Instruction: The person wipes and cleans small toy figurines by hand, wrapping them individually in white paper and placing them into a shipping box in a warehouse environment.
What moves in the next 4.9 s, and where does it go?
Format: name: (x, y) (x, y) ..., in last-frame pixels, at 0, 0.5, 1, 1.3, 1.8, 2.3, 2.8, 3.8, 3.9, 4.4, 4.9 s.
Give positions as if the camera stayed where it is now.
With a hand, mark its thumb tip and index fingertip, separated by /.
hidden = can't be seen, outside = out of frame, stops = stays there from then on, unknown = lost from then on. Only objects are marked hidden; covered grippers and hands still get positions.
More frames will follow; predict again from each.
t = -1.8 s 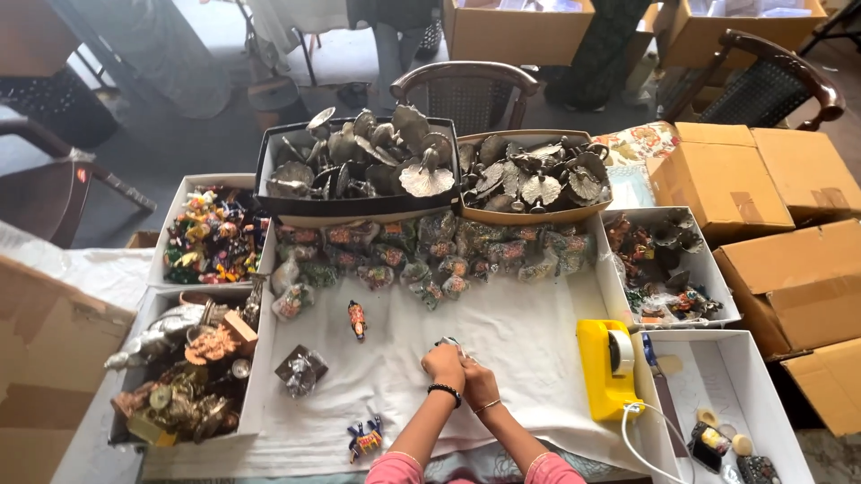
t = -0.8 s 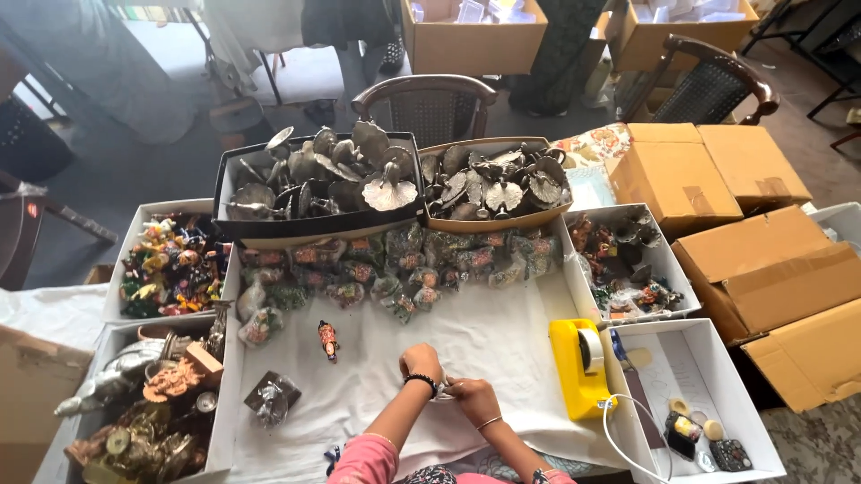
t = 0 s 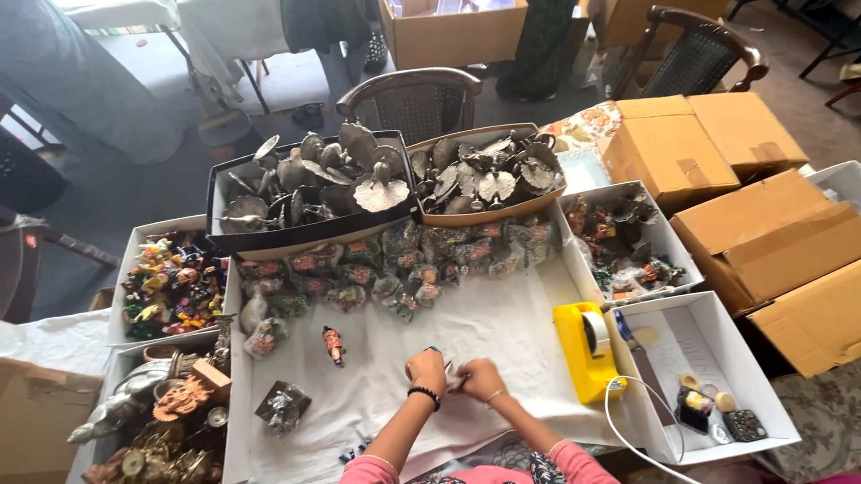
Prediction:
teal painted elephant figurine: (435, 352) (439, 361) (444, 370) (447, 375) (436, 361) (431, 358) (436, 365) (446, 383) (447, 380) hidden hidden
small white wiping cloth: (453, 378) (443, 359) (431, 349) (448, 365) (444, 376) (442, 372) (448, 376) (453, 372) (451, 366) (441, 383) (450, 389)
left hand: (430, 372)/(431, 373) (435, 377)/(432, 371) (433, 374)/(433, 375) (427, 377)/(431, 375) (431, 378)/(431, 376) (436, 393)/(425, 378) (439, 378)/(439, 343) (445, 378)/(438, 365) (440, 380)/(432, 365) (439, 407)/(438, 380) (443, 385)/(444, 369)
right hand: (459, 386)/(459, 378) (439, 421)/(437, 376) (446, 382)/(437, 345) (467, 385)/(458, 372) (441, 410)/(450, 365) (440, 384)/(450, 363) (442, 391)/(447, 368) (470, 377)/(451, 365) (470, 375)/(448, 359) (444, 404)/(442, 378) (455, 383)/(449, 372)

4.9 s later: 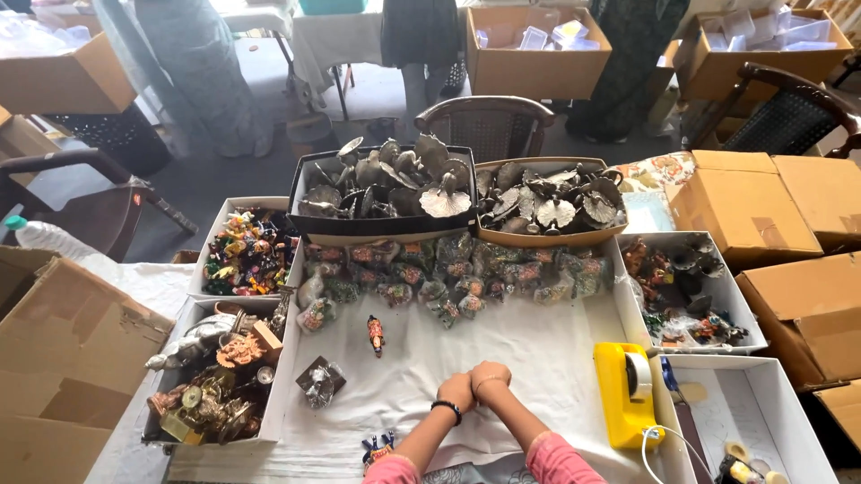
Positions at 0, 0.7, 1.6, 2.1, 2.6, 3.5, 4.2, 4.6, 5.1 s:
teal painted elephant figurine: hidden hidden (449, 407) (412, 403) (414, 393) (420, 387) (450, 383) (465, 391) hidden
small white wiping cloth: (478, 403) (490, 413) (507, 434) (424, 399) (423, 381) (430, 388) (468, 378) (469, 349) (455, 379)
left hand: (471, 400)/(473, 384) (480, 409)/(479, 395) (466, 394)/(465, 403) (405, 385)/(449, 382) (414, 376)/(458, 382) (422, 368)/(455, 389) (451, 390)/(436, 352) (455, 393)/(447, 387) (451, 389)/(453, 385)
right hand: (483, 399)/(478, 388) (493, 415)/(491, 399) (514, 409)/(512, 418) (418, 412)/(427, 383) (423, 386)/(434, 371) (432, 400)/(438, 376) (460, 386)/(462, 393) (480, 362)/(478, 353) (450, 406)/(455, 384)

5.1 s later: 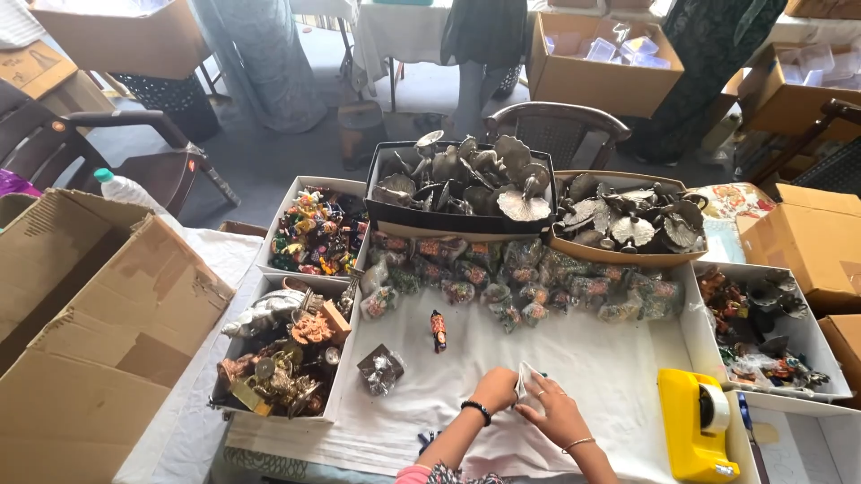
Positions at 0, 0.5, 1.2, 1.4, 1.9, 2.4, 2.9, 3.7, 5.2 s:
small white wiping cloth: (526, 382) (529, 392) (544, 381) (573, 359) (533, 391) (541, 378) (524, 379) (521, 385) (522, 365)
right hand: (521, 409)/(525, 387) (522, 401)/(525, 375) (540, 405)/(533, 379) (563, 374)/(566, 358) (539, 403)/(532, 386) (528, 418)/(529, 389) (525, 386)/(525, 374) (528, 379)/(528, 382) (528, 354)/(527, 363)

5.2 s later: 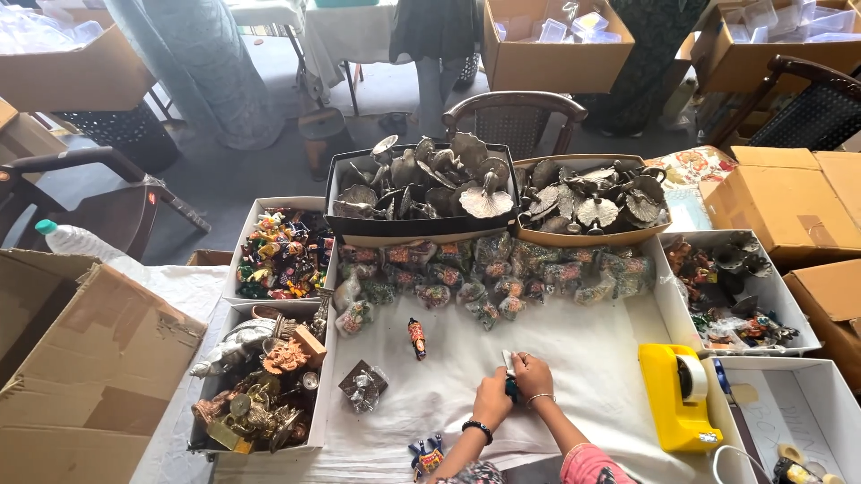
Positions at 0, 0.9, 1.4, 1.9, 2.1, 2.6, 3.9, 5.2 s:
teal painted elephant figurine: (511, 384) (482, 349) (491, 368) (500, 376) (488, 375) (474, 379) (463, 363) hidden
small white wiping cloth: (509, 363) (544, 332) (497, 356) (509, 363) (507, 357) (495, 368) (471, 362) hidden
left hand: (505, 390)/(505, 373) (463, 344)/(472, 339) (484, 359)/(488, 352) (486, 361)/(495, 359) (482, 360)/(490, 363) (459, 352)/(481, 352) (455, 361)/(483, 352) (460, 362)/(476, 357)
right hand: (513, 352)/(514, 360) (562, 324)/(541, 316) (499, 339)/(488, 335) (500, 345)/(499, 357) (499, 351)/(500, 366) (488, 353)/(480, 349) (466, 366)/(465, 341) (461, 374)/(457, 350)

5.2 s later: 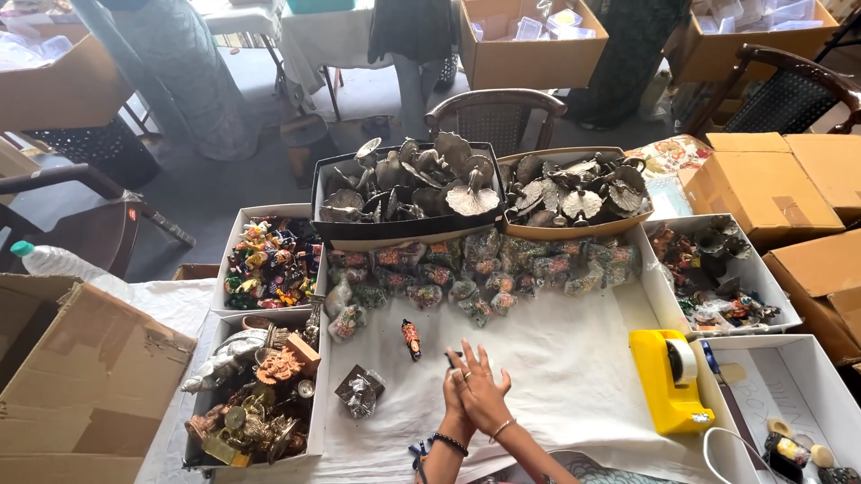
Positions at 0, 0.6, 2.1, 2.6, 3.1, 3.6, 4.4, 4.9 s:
teal painted elephant figurine: hidden (457, 370) (443, 368) (444, 376) (450, 380) (441, 377) (496, 378) (452, 365)
small white wiping cloth: hidden (458, 360) (456, 373) (493, 363) (498, 357) (449, 361) (486, 387) (502, 334)
left hand: (454, 362)/(470, 355) (454, 362)/(471, 357) (441, 358)/(457, 349) (427, 361)/(443, 350) (431, 365)/(450, 354) (429, 370)/(463, 353) (480, 363)/(464, 353) (428, 349)/(443, 335)
right hand: (456, 372)/(450, 350) (459, 360)/(454, 340) (456, 372)/(452, 348) (521, 335)/(495, 323) (496, 351)/(491, 315) (441, 366)/(444, 342) (506, 357)/(487, 359) (492, 345)/(497, 320)

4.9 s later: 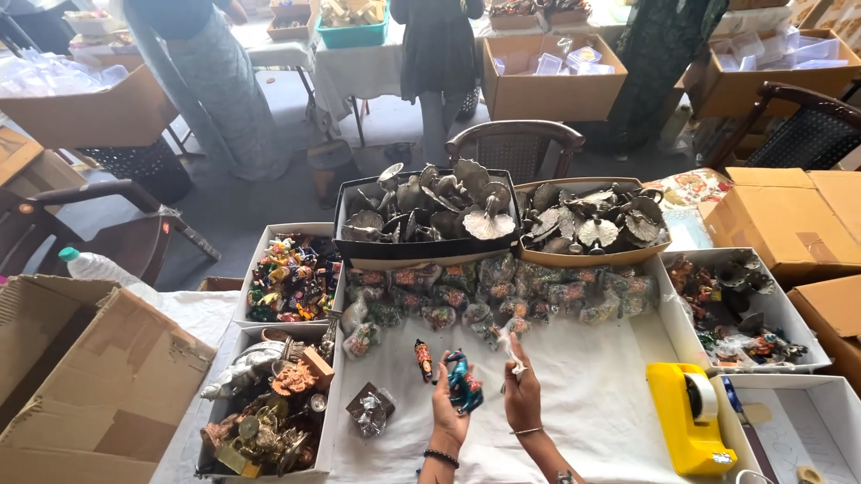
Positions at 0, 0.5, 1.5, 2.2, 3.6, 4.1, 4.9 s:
teal painted elephant figurine: (461, 382) (448, 393) (462, 384) (478, 392) (496, 391) (479, 399) (484, 392)
small white wiping cloth: (513, 352) (456, 390) (471, 394) (513, 378) (507, 381) (515, 386) (503, 418)
left hand: (439, 364)/(454, 352) (433, 374)/(464, 367) (445, 376)/(474, 371) (453, 375)/(468, 369) (465, 380)/(485, 384) (456, 379)/(475, 375) (464, 374)/(477, 362)
right hand: (502, 363)/(508, 339) (450, 397)/(453, 364) (469, 399)/(462, 372) (517, 367)/(509, 375) (492, 381)/(497, 378) (525, 374)/(515, 383) (504, 381)/(511, 415)

